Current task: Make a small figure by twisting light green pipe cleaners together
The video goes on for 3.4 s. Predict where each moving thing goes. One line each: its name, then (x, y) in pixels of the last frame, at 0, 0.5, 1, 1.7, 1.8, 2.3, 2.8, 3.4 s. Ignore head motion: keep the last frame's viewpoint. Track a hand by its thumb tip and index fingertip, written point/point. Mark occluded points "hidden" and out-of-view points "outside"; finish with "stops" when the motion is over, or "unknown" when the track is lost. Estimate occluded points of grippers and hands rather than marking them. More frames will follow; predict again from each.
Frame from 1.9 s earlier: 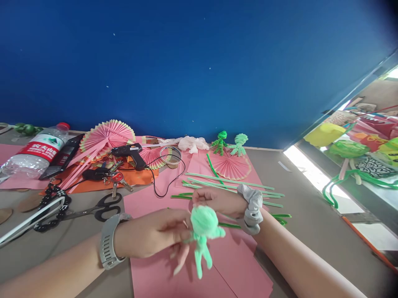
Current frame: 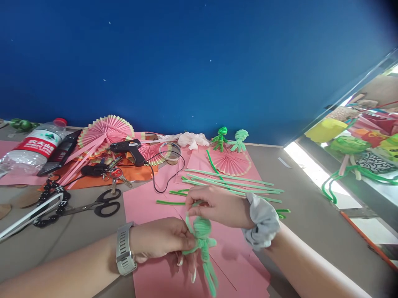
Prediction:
light green pipe cleaner figure: (203, 240) (180, 179) (198, 219) (184, 186) (178, 181) (170, 175) (176, 183) (177, 184)
left hand: (202, 241)/(195, 260) (180, 190)/(183, 193) (189, 230)/(188, 248) (186, 200)/(191, 205) (181, 193)/(189, 194) (173, 185)/(183, 181) (176, 194)/(184, 183) (179, 192)/(186, 201)
right hand: (189, 212)/(189, 215) (212, 207)/(208, 218) (203, 217)/(211, 224) (202, 213)/(202, 225) (203, 211)/(202, 222) (207, 188)/(213, 197) (187, 201)/(185, 198) (190, 190)/(194, 195)

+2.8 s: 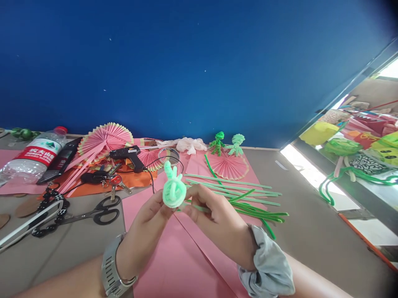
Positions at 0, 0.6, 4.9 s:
light green pipe cleaner figure: (174, 189) (175, 190) (183, 209)
left hand: (174, 200)/(182, 189) (178, 198)/(184, 207) unknown
right hand: (185, 207)/(183, 204) (188, 196)/(192, 200) (190, 196)/(191, 196)

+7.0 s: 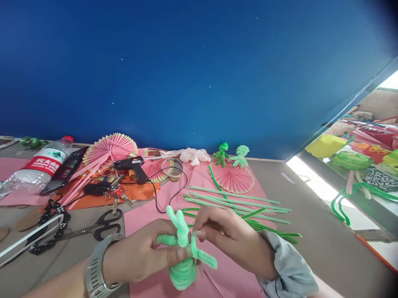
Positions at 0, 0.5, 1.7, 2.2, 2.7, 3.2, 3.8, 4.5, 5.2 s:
light green pipe cleaner figure: (183, 252) (173, 213) (176, 223) (176, 225) (170, 224) (176, 256) (172, 212) (176, 234) (178, 237)
left hand: (191, 246)/(199, 247) (176, 211)/(175, 220) (178, 225)/(177, 233) (178, 220)/(177, 225) unknown
right hand: (196, 227)/(197, 235) (202, 231)/(195, 237) (201, 234)/(200, 245) (201, 239)/(199, 250) (200, 250)/(196, 259) (215, 217)/(206, 225) (206, 239)/(193, 239) (204, 229)/(195, 230) (205, 230)/(185, 214)

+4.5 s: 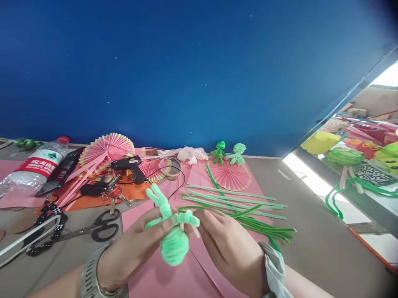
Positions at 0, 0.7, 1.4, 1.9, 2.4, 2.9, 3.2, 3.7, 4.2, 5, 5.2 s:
light green pipe cleaner figure: (172, 232) (175, 235) (170, 225) (170, 221) (168, 234) (169, 247) (168, 220) (172, 248) (170, 239) (171, 252) (170, 234)
left hand: (175, 220)/(186, 219) (181, 220)/(190, 235) (177, 218)/(182, 224) (178, 214)/(176, 218) (179, 219)/(181, 235) (184, 232)/(184, 246) (176, 218)/(175, 227) (187, 236)/(184, 251) (176, 218)/(179, 227) (187, 236)/(188, 253) (182, 224)/(186, 230)
right hand: (200, 226)/(192, 227) (202, 227)/(182, 212) (197, 231)/(193, 241) (196, 217)/(193, 224) (190, 221)/(190, 233) (191, 226)/(190, 239) (190, 233)/(187, 240) (192, 223)/(191, 235) (197, 225)/(195, 227) (193, 229)/(194, 242) (190, 227)/(192, 238)

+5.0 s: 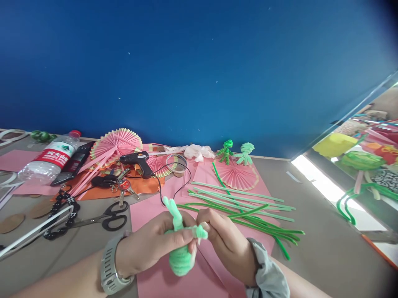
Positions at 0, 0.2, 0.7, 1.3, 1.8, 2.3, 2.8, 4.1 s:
light green pipe cleaner figure: (180, 244) (179, 227) (186, 233) (173, 235) (184, 226) (184, 225) (183, 229) (176, 249)
left hand: (197, 229)/(197, 246) (190, 219)/(194, 224) (178, 220)/(191, 220) (190, 226)/(188, 239) (186, 224)/(194, 233) (192, 219)/(191, 227) (190, 217)/(194, 224) (193, 220)/(196, 227)
right hand: (202, 224)/(203, 236) (199, 222)/(200, 232) (195, 219)/(201, 238) (192, 237)/(196, 237) (197, 220)/(202, 233) (199, 211)/(197, 224) (195, 216)/(202, 229) (195, 227)/(196, 228)

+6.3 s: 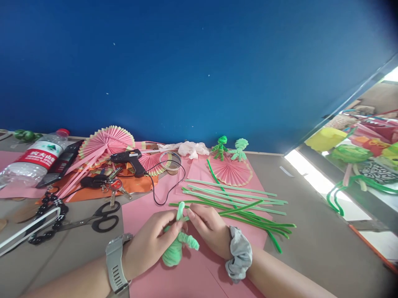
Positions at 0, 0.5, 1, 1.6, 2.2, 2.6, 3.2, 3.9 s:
light green pipe cleaner figure: (176, 242) (176, 235) (175, 222) (175, 220) (183, 266) (179, 253) (184, 237) (179, 230)
light green pipe cleaner: (234, 203) (234, 203) (223, 214) (223, 214) (230, 219) (233, 219) (237, 220) (235, 230)
left hand: (182, 221)/(188, 221) (179, 212)/(185, 218) (175, 204)/(182, 202) (176, 203)/(179, 208) (193, 236)/(199, 248) (182, 220)/(189, 217) (185, 220)/(196, 210) (179, 212)/(184, 217)
right hand: (188, 211)/(192, 226) (202, 196)/(199, 195) (198, 208)/(192, 208) (198, 204)/(193, 208) (192, 223)/(193, 229) unknown

